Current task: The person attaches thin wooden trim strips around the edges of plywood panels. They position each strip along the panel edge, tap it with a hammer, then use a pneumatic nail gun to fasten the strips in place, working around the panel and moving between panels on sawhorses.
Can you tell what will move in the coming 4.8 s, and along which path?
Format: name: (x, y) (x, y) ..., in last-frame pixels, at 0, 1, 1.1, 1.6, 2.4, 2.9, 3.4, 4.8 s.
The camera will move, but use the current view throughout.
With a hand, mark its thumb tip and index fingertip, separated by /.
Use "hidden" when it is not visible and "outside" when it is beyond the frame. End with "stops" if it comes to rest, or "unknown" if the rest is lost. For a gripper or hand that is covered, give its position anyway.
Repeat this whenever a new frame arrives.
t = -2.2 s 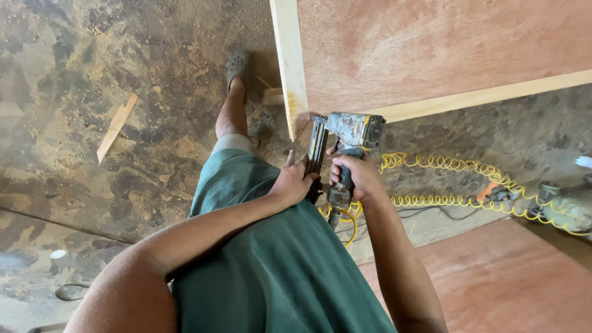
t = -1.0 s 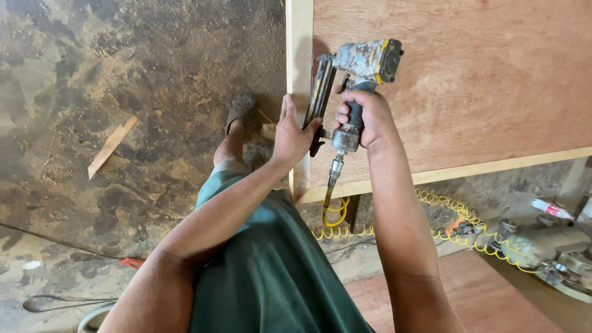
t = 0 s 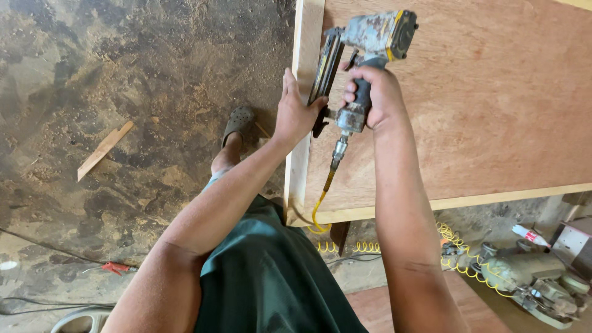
pneumatic nail gun: (361, 60) outside (373, 3) (363, 160) (339, 252) (328, 284) (370, 290) (501, 2)
left hand: (327, 97)/(285, 65) (335, 53)/(288, 22) (334, 57)/(289, 27) (297, 136)/(277, 100) outside outside (319, 229)/(328, 215) outside
right hand: (354, 71)/(345, 69) (362, 18)/(353, 21) (361, 23)/(355, 27) (346, 169)/(343, 155) (320, 245)/(323, 236) (308, 273)/(308, 272) (348, 293)/(356, 294) (461, 22)/(453, 42)

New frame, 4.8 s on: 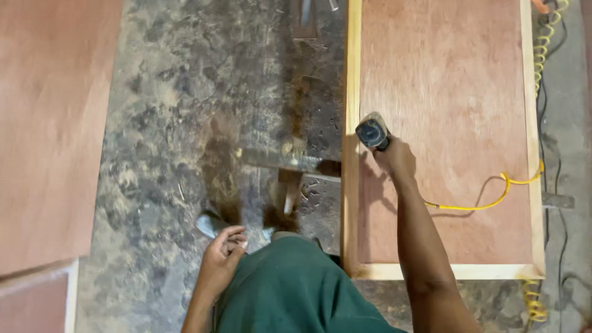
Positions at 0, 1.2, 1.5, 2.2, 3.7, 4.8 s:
pneumatic nail gun: (375, 135) (402, 54) outside outside stops
left hand: (243, 246)/(243, 230) (264, 23)/(267, 23) outside outside outside outside
right hand: (375, 148)/(384, 144) (392, 78)/(410, 67) (404, 10)/(430, 5) outside outside outside

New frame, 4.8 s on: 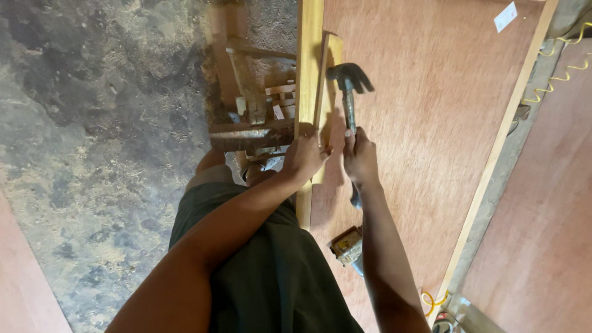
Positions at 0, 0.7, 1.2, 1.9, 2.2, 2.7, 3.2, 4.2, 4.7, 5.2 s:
pneumatic nail gun: (349, 248) (349, 248) (349, 248) (349, 248) (349, 248) (349, 248) (368, 256) outside outside (367, 25)
claw hammer with black grip: (351, 120) (353, 103) (345, 172) (348, 184) (343, 183) (430, 176) stops
short wooden block: (326, 104) (329, 91) (327, 147) (322, 158) (320, 153) (368, 151) (389, 102) stops
left hand: (331, 148)/(316, 138) (336, 138)/(321, 130) (331, 192)/(323, 171) (329, 212)/(318, 202) (329, 209)/(316, 196) (383, 173)/(374, 159) (277, 214)/(279, 199) (330, 47)/(299, 22) (330, 52)/(302, 34) (328, 72)/(302, 55)
right hand: (351, 130)/(348, 141) (348, 107)/(348, 123) (344, 174)/(340, 182) (342, 211)/(335, 217) (342, 207)/(337, 216) (426, 209)/(436, 203) (345, 245)/(377, 232) (366, 8)/(353, 19) (366, 19)/(354, 29) (363, 41)/(353, 50)

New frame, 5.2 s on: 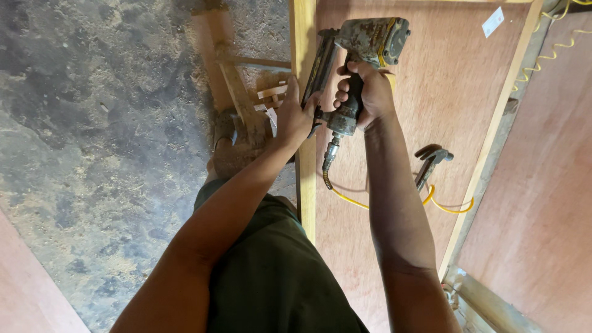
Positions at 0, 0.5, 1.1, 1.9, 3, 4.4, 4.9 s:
pneumatic nail gun: (356, 64) (354, 92) (351, 129) (346, 175) (341, 217) (338, 257) (338, 273)
left hand: (320, 92)/(293, 74) (317, 120)/(294, 103) (317, 142)/(294, 121) (312, 185)/(294, 164) (312, 220)/(296, 199) (311, 254)/(295, 231) (313, 267)/(296, 245)
right hand: (352, 64)/(343, 72) (350, 94)/(342, 98) (347, 129)/(339, 131) (342, 176)/(334, 177) (338, 219)/(331, 218) (337, 258)/(330, 255) (336, 275)/(330, 271)

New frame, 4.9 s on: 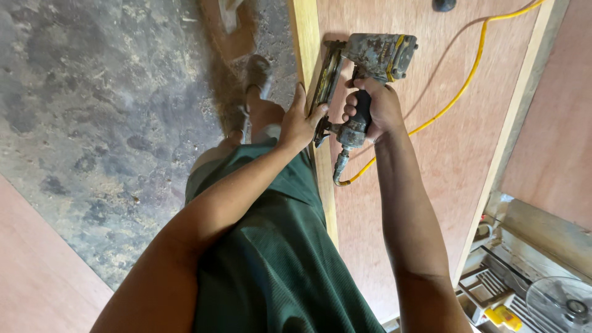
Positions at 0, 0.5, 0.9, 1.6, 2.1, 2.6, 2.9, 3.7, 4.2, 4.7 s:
pneumatic nail gun: (363, 77) (364, 106) (362, 122) (362, 155) (360, 175) (361, 191) (359, 202) (360, 217) (361, 207) (362, 215)
left hand: (325, 107)/(297, 83) (327, 131)/(302, 106) (328, 145)/(303, 121) (331, 172)/(305, 148) (330, 190)/(306, 167) (332, 205)/(309, 180) (333, 214)/(311, 191) (335, 227)/(315, 206) (336, 219)/(314, 198) (336, 227)/(314, 203)
right hand: (359, 82)/(350, 86) (360, 112)/(353, 114) (359, 129)/(352, 130) (359, 164)/(352, 162) (357, 187)/(352, 185) (359, 203)/(353, 200) (358, 215)/(353, 212) (359, 229)/(357, 228) (358, 218)/(354, 217) (360, 227)/(355, 224)

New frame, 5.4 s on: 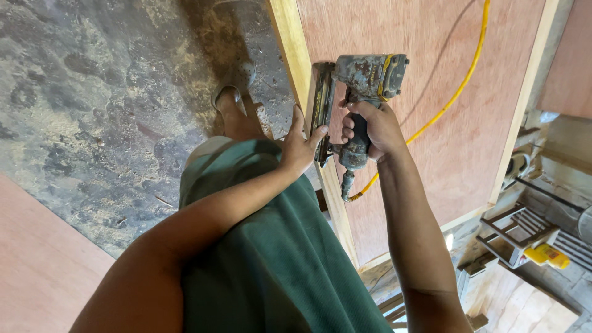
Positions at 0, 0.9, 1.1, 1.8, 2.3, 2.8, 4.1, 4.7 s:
pneumatic nail gun: (356, 99) (362, 142) (362, 153) (361, 176) (356, 175) (386, 96) (412, 93) (412, 93)
claw hammer with black grip: hidden hidden hidden hidden hidden hidden outside (239, 176)
short wooden block: hidden hidden hidden hidden hidden hidden outside (311, 84)
left hand: (326, 127)/(295, 103) (331, 160)/(307, 135) (333, 169)/(311, 144) (316, 85)/(299, 67) (298, 98)/(288, 92) outside outside (300, 90)/(325, 81)
right hand: (351, 106)/(344, 105) (358, 148)/(352, 147) (359, 157)/(354, 158) (350, 182)/(350, 172) (349, 185)/(346, 178) (353, 111)/(386, 89) (278, 13)/(305, 5) (185, 166)/(179, 167)

